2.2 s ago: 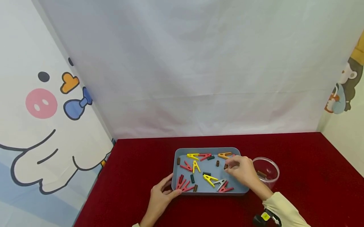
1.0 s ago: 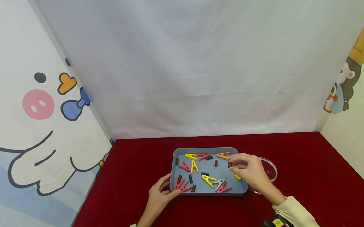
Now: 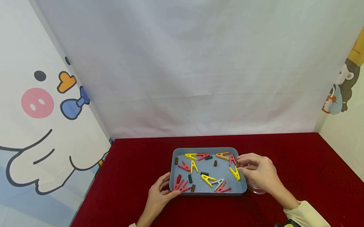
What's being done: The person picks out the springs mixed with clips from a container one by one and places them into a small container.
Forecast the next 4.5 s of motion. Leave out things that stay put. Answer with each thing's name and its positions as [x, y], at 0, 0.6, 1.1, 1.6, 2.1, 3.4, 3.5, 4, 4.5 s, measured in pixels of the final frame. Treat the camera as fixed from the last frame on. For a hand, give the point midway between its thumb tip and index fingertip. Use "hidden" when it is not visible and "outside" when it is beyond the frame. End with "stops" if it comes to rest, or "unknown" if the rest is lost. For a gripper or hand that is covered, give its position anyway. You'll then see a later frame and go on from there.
small brown spring: [238, 165] [243, 165] [249, 166] [253, 166] [256, 167] [262, 170] [260, 171] hidden hidden
right hand: [232, 162] [237, 163] [242, 163] [246, 164] [250, 164] [254, 168] [255, 167] [250, 164] [244, 161]

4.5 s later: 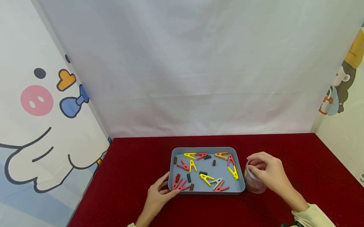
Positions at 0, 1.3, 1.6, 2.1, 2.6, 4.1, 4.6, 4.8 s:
right hand: [242, 160] [227, 156] [223, 155] [219, 154] [215, 153] [208, 158] stops

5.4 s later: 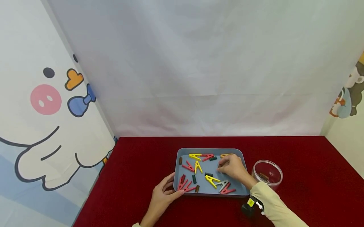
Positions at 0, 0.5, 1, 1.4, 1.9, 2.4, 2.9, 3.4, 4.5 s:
small brown spring: [220, 166] [219, 166] [219, 165] [220, 165] [221, 165] [222, 165] [225, 165] [229, 167] [236, 168]
right hand: [213, 163] [213, 164] [213, 164] [214, 163] [214, 163] [216, 163] [217, 164] [222, 165] [228, 167]

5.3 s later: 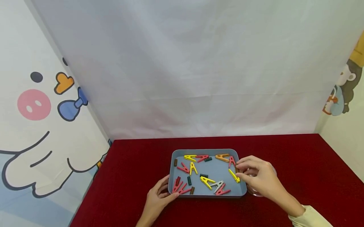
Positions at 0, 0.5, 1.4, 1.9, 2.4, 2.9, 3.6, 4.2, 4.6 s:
small brown spring: [237, 170] [242, 170] [250, 170] [256, 172] [258, 173] hidden hidden hidden hidden
right hand: [231, 168] [235, 168] [243, 169] [248, 169] [250, 171] [251, 168] [239, 168] [224, 169] [219, 170]

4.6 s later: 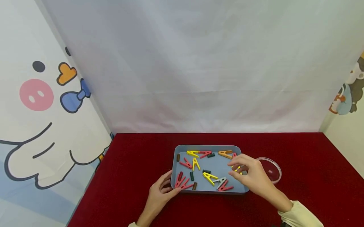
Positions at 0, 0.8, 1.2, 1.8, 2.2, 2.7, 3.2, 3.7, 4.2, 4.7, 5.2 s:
right hand: [223, 166] [210, 170] [204, 172] [196, 177] [193, 178] [190, 180] [189, 180] [190, 180] [191, 180] stops

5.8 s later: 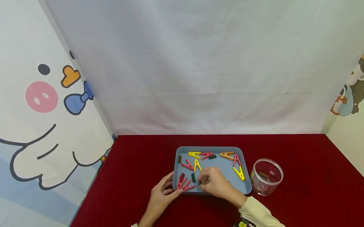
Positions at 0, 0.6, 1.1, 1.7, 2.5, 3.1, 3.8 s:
small brown spring: [200, 182] [202, 182] [203, 182] [206, 181] [211, 179] [216, 180] [221, 180]
right hand: [196, 180] [199, 179] [199, 179] [201, 178] [206, 177] [211, 177] [215, 177]

